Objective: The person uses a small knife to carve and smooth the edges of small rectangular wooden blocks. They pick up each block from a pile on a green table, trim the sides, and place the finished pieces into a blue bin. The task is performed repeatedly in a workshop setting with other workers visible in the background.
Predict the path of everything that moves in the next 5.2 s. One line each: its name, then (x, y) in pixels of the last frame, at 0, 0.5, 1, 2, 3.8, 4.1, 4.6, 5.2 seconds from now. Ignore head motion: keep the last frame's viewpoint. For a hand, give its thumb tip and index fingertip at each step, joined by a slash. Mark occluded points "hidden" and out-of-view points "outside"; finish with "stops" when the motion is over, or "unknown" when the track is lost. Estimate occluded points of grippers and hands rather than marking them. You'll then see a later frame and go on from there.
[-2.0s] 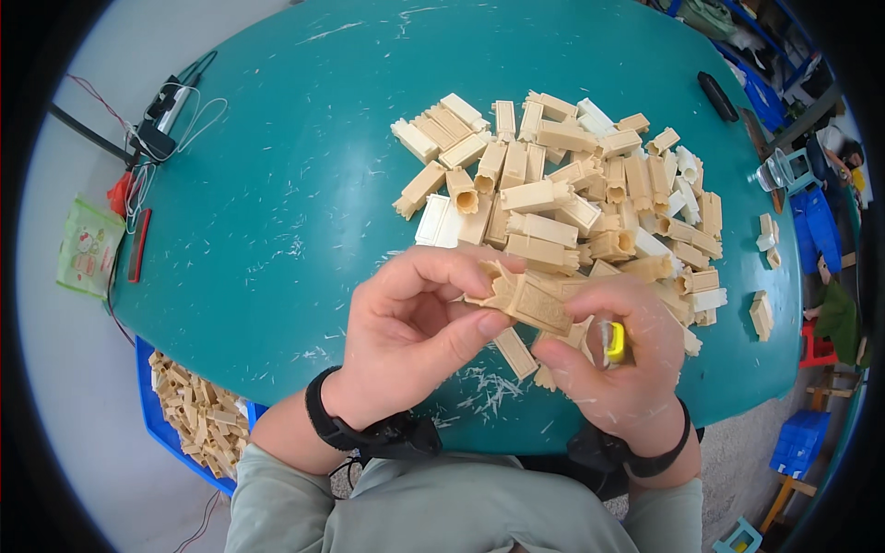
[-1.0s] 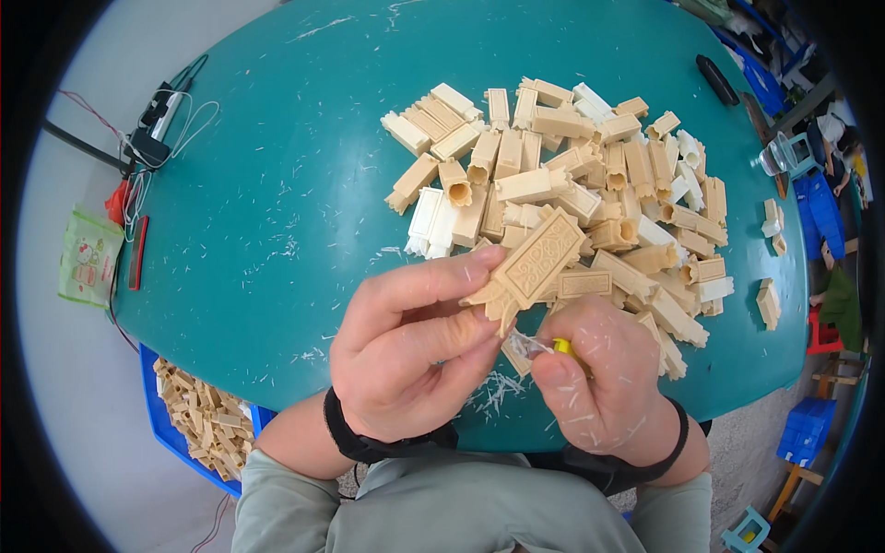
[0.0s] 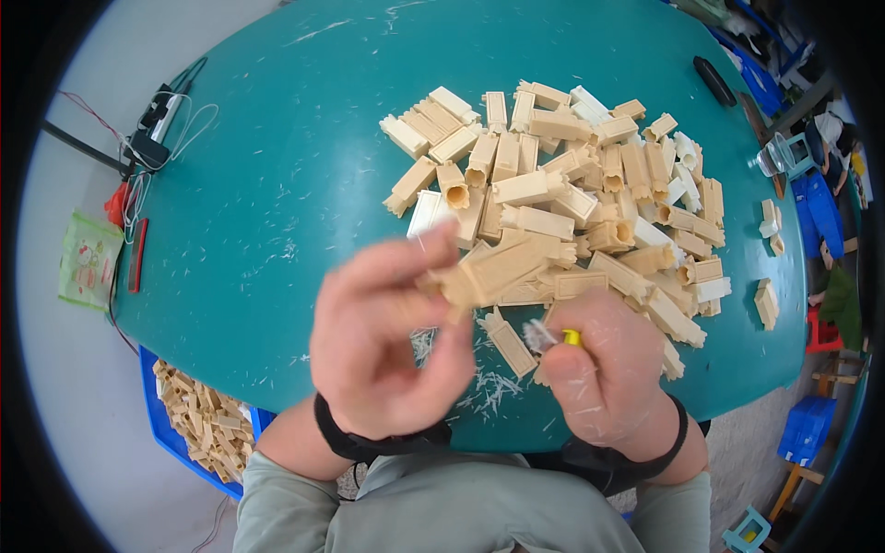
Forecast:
yellow utility knife: (567, 337) (589, 286) (582, 287) (555, 330) (578, 310) (571, 337) (570, 331) (578, 317)
tan rectangular block: (491, 274) (398, 258) (330, 246) stops
pale beige rectangular block: hidden (462, 274) (462, 269) (460, 295) (462, 314) (476, 311) (488, 332) (482, 313)
left hand: (452, 303)/(439, 300) (379, 232)/(368, 222) (452, 291)/(463, 244) (489, 327)/(454, 266) (503, 340)/(486, 254) (504, 352)/(477, 274) (506, 365)/(479, 298) (502, 353)/(490, 269)
right hand: (526, 353)/(555, 332) (572, 304)/(579, 298) (568, 302)/(573, 300) (521, 353)/(543, 336) (542, 327)/(568, 320) (532, 363)/(558, 340) (528, 357)/(561, 334) (552, 334)/(567, 326)

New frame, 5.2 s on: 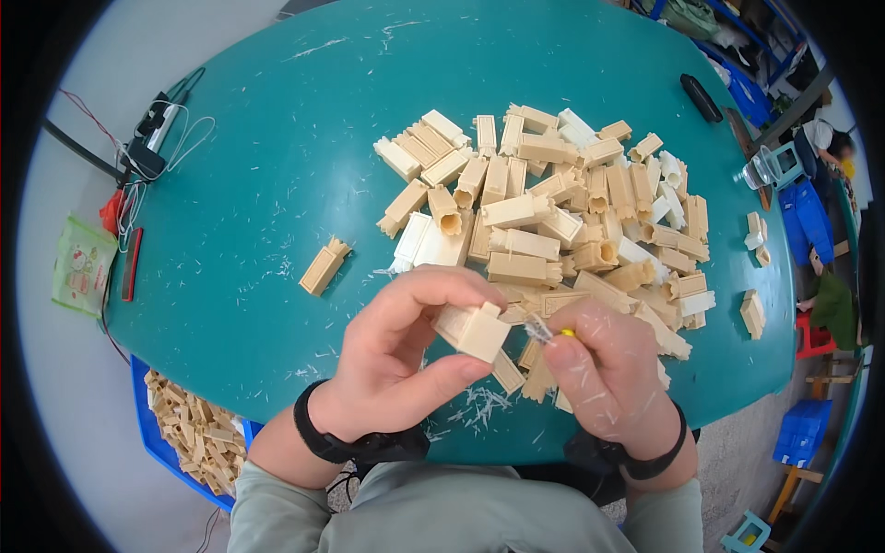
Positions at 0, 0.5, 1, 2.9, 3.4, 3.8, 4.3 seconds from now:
yellow utility knife: (563, 333) (547, 343) (569, 326) (546, 352) (540, 364) (541, 362) (562, 336)
pale beige rectangular block: (472, 330) (475, 339) (471, 336) (497, 289) (502, 292) (499, 290) (362, 255)
left hand: (491, 367)/(479, 290) (474, 346)/(472, 324) (490, 353)/(473, 315) (473, 348)/(462, 320) (480, 360)/(475, 346) (478, 357)/(472, 354) (347, 244)/(333, 227)
right hand: (538, 350)/(553, 342) (517, 360)/(542, 354) (539, 344)/(553, 329) (515, 376)/(535, 352) (505, 391)/(532, 363) (503, 383)/(537, 362) (535, 351)/(549, 348)

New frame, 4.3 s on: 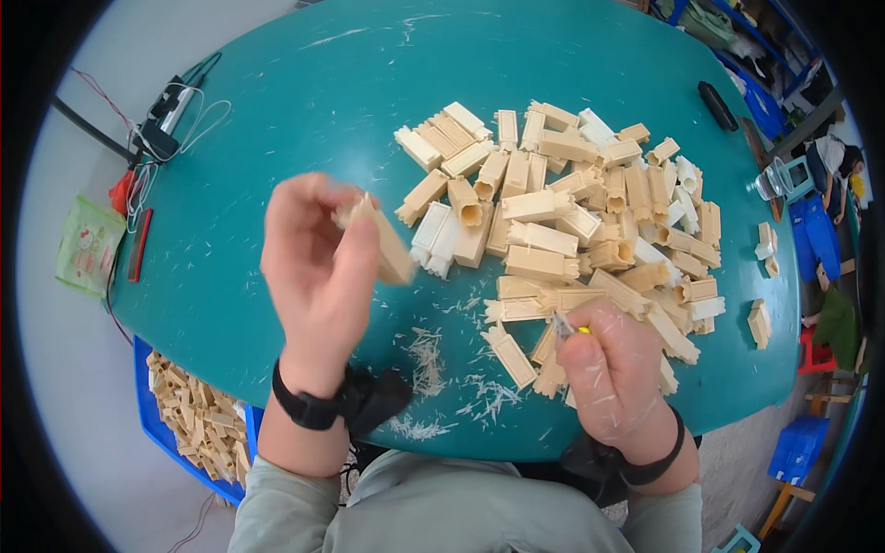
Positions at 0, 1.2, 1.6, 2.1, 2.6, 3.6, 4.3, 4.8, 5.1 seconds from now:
yellow utility knife: (579, 330) (597, 340) (576, 345) (562, 350) (560, 354) (591, 335) (588, 306) (575, 345) (574, 353)
pale beige rectangular block: (379, 241) (297, 234) stops
tan rectangular block: (422, 196) (533, 322) (488, 315) (480, 327) (480, 332) (498, 358) (515, 399) (491, 325) (497, 332)
left hand: (365, 228)/(351, 210) (502, 354)/(536, 279) (508, 352)/(497, 287) (503, 350)/(471, 296) (500, 360)/(474, 304) (508, 396)/(507, 333) (517, 427)/(534, 368) (508, 378)/(494, 285) (506, 370)/(493, 290)
right hand: (552, 344)/(565, 343) (540, 356)/(565, 302) (538, 372)/(553, 335) (524, 369)/(554, 357) (519, 372)/(560, 362) (554, 355)/(590, 345) (557, 318)/(588, 321) (540, 367)/(570, 353) (534, 382)/(570, 359)

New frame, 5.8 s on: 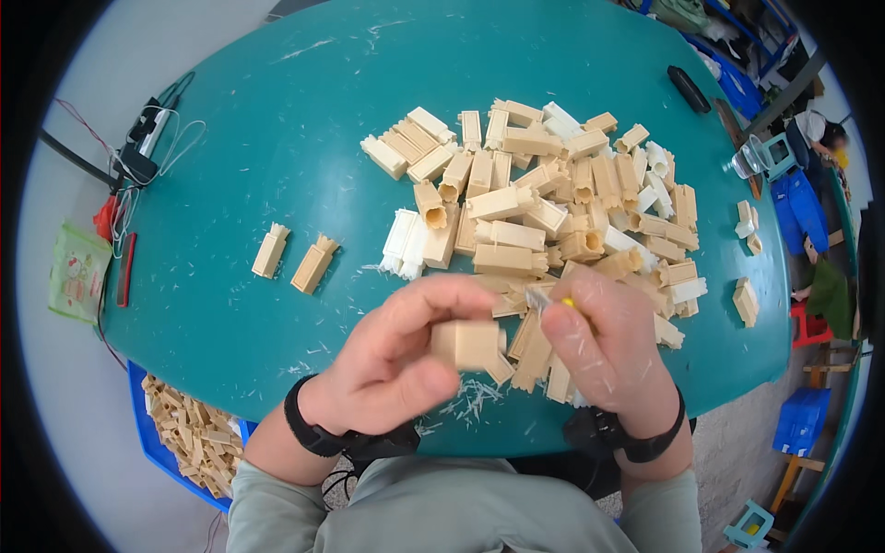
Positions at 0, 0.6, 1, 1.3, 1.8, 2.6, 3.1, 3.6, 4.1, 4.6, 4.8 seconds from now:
yellow utility knife: (564, 303) (538, 329) (550, 302) (562, 331) (570, 332) (532, 345) (526, 349) (531, 339) (613, 305) (581, 324) (579, 326)
tan rectangular block: (467, 344) (464, 326) (462, 340) (457, 274) (492, 342) (493, 277) (493, 273) (489, 279) (520, 298) (473, 315) (473, 315)
left hand: (469, 393)/(481, 315) (467, 339)/(461, 316) (475, 354)/(461, 319) (435, 286)/(414, 241) (485, 369)/(497, 275) (464, 335)/(460, 318) (470, 333)/(460, 326) (460, 340)/(450, 337) (478, 345)/(461, 312) (480, 351)/(467, 288) (473, 349)/(466, 294)
right hand: (534, 316)/(561, 319) (507, 349)/(539, 344) (526, 315)/(553, 320) (508, 344)/(533, 323) (514, 354)/(538, 324) (497, 366)/(526, 354) (487, 372)/(523, 355) (489, 360)/(529, 341) (544, 310)/(557, 277) (518, 344)/(532, 295) (529, 341)/(533, 303)

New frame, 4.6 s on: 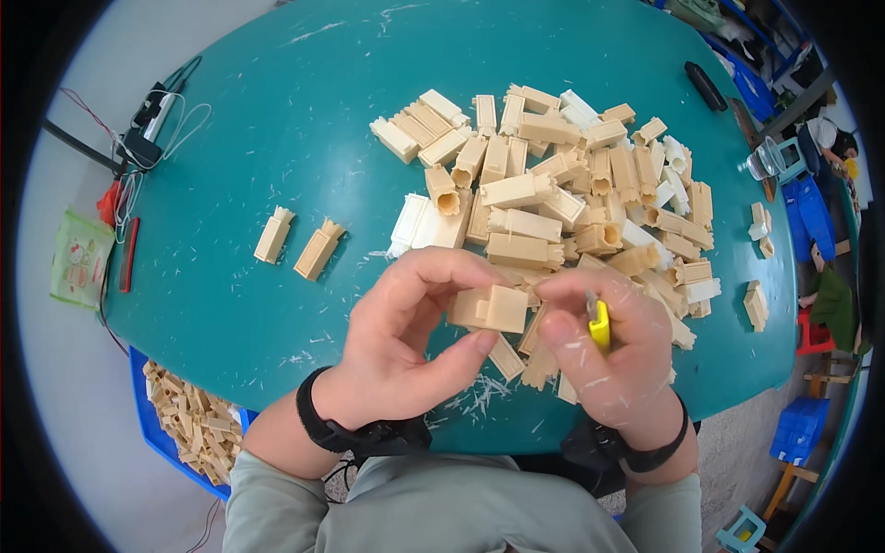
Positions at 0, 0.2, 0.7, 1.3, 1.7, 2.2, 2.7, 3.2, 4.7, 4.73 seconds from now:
yellow utility knife: (599, 321) (597, 323) (614, 304) (607, 305) (571, 337) (588, 323) (631, 302) (636, 284) (546, 335) (546, 335)
tan rectangular block: (489, 308) (489, 309) (330, 218) (317, 231) stops
tan rectangular block: (442, 191) (442, 191) (442, 191) (443, 203) (504, 323) (524, 306) (547, 297) (547, 299) (529, 258) (529, 258)
left hand: (492, 346)/(482, 278) (486, 343)/(480, 284) (334, 227)/(332, 195) (442, 227)/(441, 170) (486, 330)/(462, 273) (495, 334)/(474, 277) (484, 329)/(487, 297) (482, 326)/(492, 297) (485, 334)/(481, 303) (484, 334)/(480, 303)
right hand: (533, 339)/(549, 288) (545, 337)/(549, 296) (559, 303)/(570, 290) (547, 308)/(563, 288) (511, 371)/(533, 299) (539, 338)/(554, 276) (576, 310)/(572, 273) (588, 301)/(581, 276) (501, 354)/(539, 336) (501, 354)/(541, 336)

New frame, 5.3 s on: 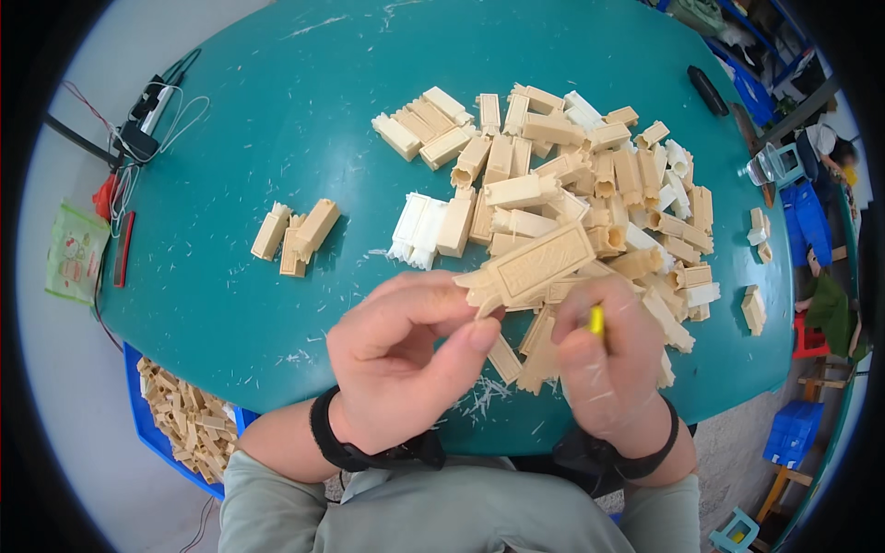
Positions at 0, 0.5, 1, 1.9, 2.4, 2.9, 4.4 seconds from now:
yellow utility knife: (597, 319) (589, 340) (553, 338) (556, 342) (571, 315) (561, 345) (564, 324)
tan rectangular block: (532, 268) (512, 320) (460, 317) (474, 340) (468, 320) (474, 323) (477, 321)
left hand: (485, 338)/(479, 303) (506, 349)/(519, 278) (486, 348)/(454, 283) (493, 368)/(467, 316) (505, 372)/(478, 269) (492, 369)/(470, 272) (482, 334)/(478, 302)
right hand: (543, 337)/(571, 313) (525, 346)/(547, 294) (516, 362)/(542, 341) (514, 358)/(554, 347) (541, 330)/(563, 329) (522, 372)/(554, 347) (530, 343)/(559, 338)

